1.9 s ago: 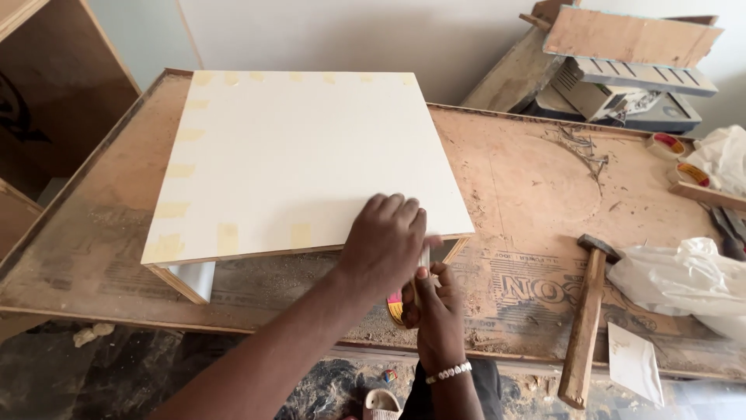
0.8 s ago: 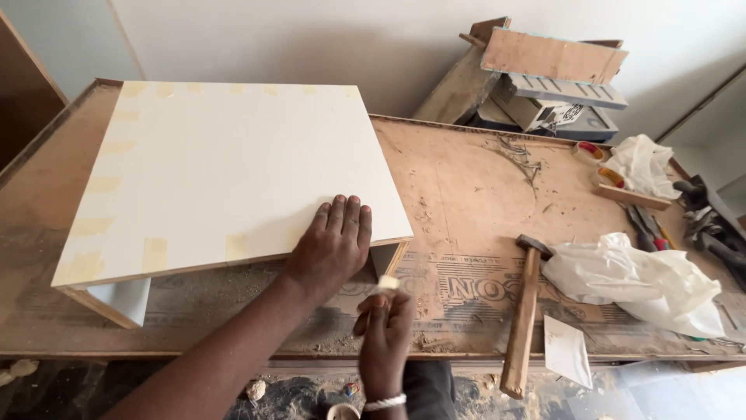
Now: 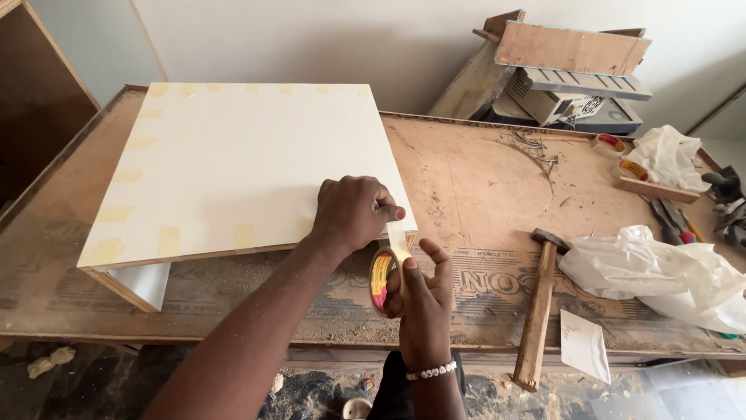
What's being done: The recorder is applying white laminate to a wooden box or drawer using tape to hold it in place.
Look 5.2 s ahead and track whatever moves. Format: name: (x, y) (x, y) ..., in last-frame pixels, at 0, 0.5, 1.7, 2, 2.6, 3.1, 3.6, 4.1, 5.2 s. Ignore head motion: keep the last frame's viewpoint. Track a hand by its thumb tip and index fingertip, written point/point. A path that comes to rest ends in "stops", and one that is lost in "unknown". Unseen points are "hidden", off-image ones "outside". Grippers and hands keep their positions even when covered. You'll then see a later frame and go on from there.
masking tape roll: (388, 281) (380, 288) (454, 284) (462, 312) (412, 278) (408, 279) (411, 290) (410, 291) (392, 369)
left hand: (406, 216)/(391, 216) (404, 215)/(386, 195) (371, 223)/(393, 192) (405, 231)/(372, 171) (428, 241)/(408, 236) (423, 212)/(402, 206) (415, 202)/(405, 177) (424, 246)/(419, 210) (402, 232)/(430, 201)
right hand: (410, 261)/(422, 242) (396, 258)/(390, 265) (464, 279)/(458, 288) (488, 300)/(480, 305) (416, 271)/(458, 227) (432, 252)/(430, 241) (414, 245)/(411, 254) (411, 243)/(408, 251) (384, 375)/(384, 383)

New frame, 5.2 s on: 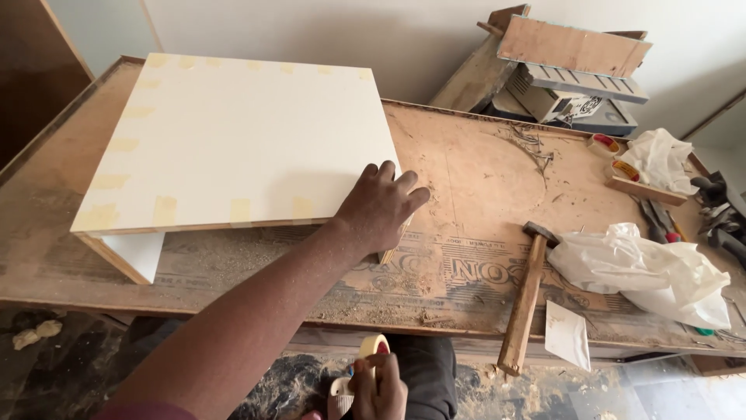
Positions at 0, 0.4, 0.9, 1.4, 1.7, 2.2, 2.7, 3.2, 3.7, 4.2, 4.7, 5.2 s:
wooden box with white laminate top: (249, 140) (249, 140) (249, 140) (249, 140) (259, 149) (277, 173) (287, 148) (299, 149) (292, 135) (250, 135) stops
masking tape roll: (373, 354) (370, 356) (369, 357) (473, 269) (424, 200) (429, 257) (361, 276) (451, 149) (453, 186) (361, 235) (207, 317) (208, 320)
left hand: (390, 220)/(419, 191) (396, 232)/(420, 194) (411, 224)/(411, 189) (154, 321)/(169, 317) (144, 252)/(164, 249) (170, 195)/(163, 199) (171, 137)/(181, 151) (276, 185)/(253, 178) (230, 164)/(229, 157) (156, 214)/(140, 194) (205, 276)/(201, 280) (211, 230)/(185, 208)
right hand: (365, 359)/(365, 366) (352, 371)/(361, 355) (353, 388)/(364, 372) (415, 270)/(463, 249) (385, 193)/(431, 184) (391, 248)/(439, 244) (343, 259)/(375, 251) (439, 126)/(465, 124) (433, 166)/(467, 168) unknown

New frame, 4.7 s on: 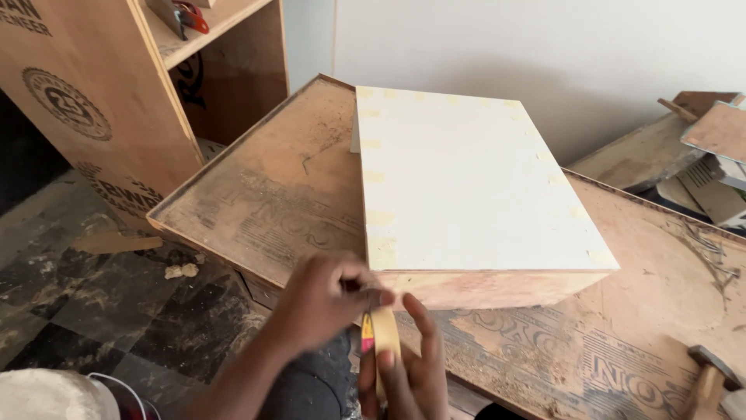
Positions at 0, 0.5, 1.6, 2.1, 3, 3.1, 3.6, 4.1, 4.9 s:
masking tape roll: (380, 338) (363, 335) (354, 352) (394, 339) (415, 320) (417, 325) (420, 317) (417, 327) (416, 326)
left hand: (392, 302)/(380, 302) (398, 258)/(379, 231) (386, 286)/(378, 262) (391, 274)/(378, 241) (425, 297)/(412, 272) (426, 291)/(414, 275) (441, 253)/(424, 249) (438, 251)/(410, 205) (448, 249)/(418, 208)
right hand: (386, 343)/(410, 294) (387, 300)/(379, 297) (375, 294)/(373, 306) (389, 336)/(388, 345) (413, 311)/(471, 264) (423, 307)/(472, 263) (450, 299)/(448, 280) (433, 291)/(429, 295) (432, 290)/(427, 296)

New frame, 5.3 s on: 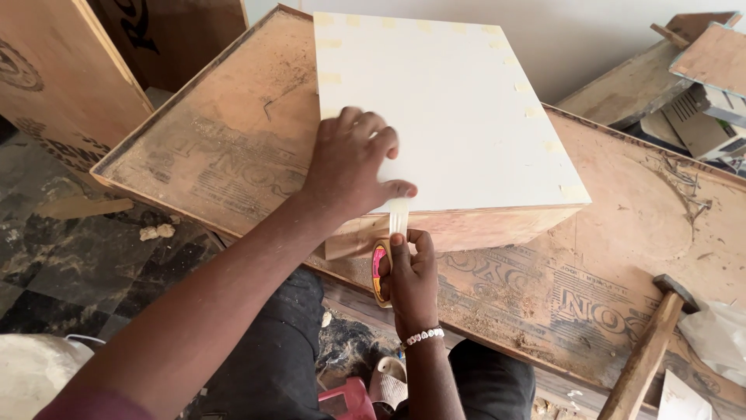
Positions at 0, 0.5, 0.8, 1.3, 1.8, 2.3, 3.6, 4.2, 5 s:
left hand: (413, 196)/(386, 152) (412, 201)/(402, 148) (414, 205)/(405, 138) (413, 206)/(395, 159) (395, 258)/(399, 192) (397, 238)/(398, 178) (409, 223)/(397, 175) (403, 232)/(387, 183) (403, 229)/(395, 188)
right hand: (397, 233)/(392, 240) (396, 233)/(392, 239) (395, 234)/(391, 240) (395, 233)/(391, 240) (397, 236)/(388, 245) (393, 237)/(386, 246) (395, 235)/(389, 245) (391, 231)/(385, 238) (359, 262)/(359, 257)

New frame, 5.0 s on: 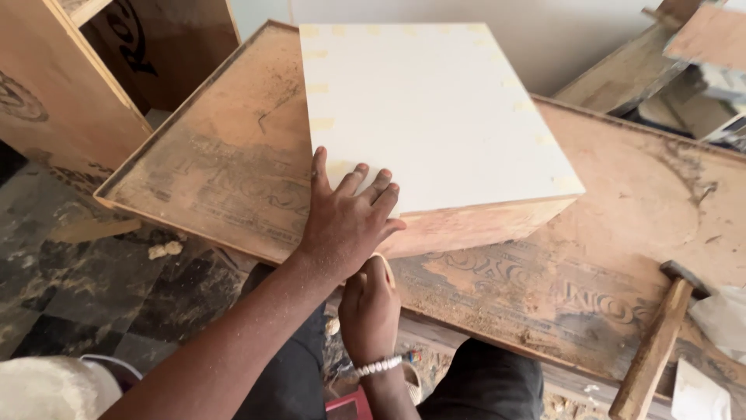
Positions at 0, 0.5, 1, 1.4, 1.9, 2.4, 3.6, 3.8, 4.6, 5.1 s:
masking tape roll: (382, 272) (442, 268) (440, 243) (427, 264) (422, 265) (423, 267) (418, 266) (416, 269) stops
left hand: (401, 229)/(391, 190) (411, 220)/(394, 180) (456, 185)/(441, 184) (444, 179)/(429, 182) (440, 185)/(420, 171) (445, 191)/(413, 152) (438, 186)/(423, 123) (436, 182)/(416, 116) (456, 226)/(440, 165) (518, 174)/(508, 121)
right hand: (361, 265)/(361, 260) (431, 269)/(465, 235) (468, 224)/(481, 193) (454, 237)/(452, 224) (441, 236)/(440, 232) (437, 236)/(436, 236) (434, 233)/(430, 235) (433, 235)/(429, 237) (437, 233)/(430, 236) (431, 240)/(426, 239)

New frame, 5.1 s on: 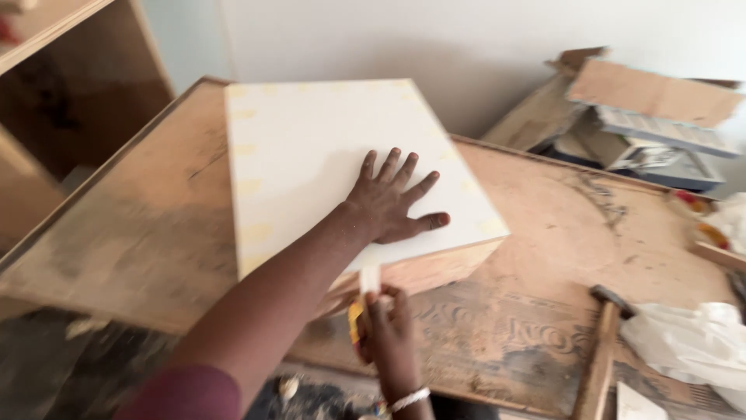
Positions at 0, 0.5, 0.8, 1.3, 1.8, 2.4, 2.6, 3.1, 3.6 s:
masking tape roll: (360, 330) (360, 317) (363, 311) (355, 314) (358, 307) (365, 312) (362, 317) (355, 327) (355, 328)
left hand: (446, 225)/(434, 173) (457, 183)/(438, 136) (447, 167)/(427, 129) (442, 156)/(432, 116) (442, 137)/(422, 109) (431, 135)/(410, 100) (414, 233)/(404, 183) (379, 278)/(393, 218) (378, 272)/(377, 216)
right hand: (372, 294)/(368, 292) (371, 294)/(368, 297) (372, 293)/(369, 296) (366, 291)/(363, 296) (372, 286)/(369, 294) (377, 282)/(367, 286) (373, 279)/(361, 290) (365, 279)/(357, 284) (366, 277)/(361, 284)

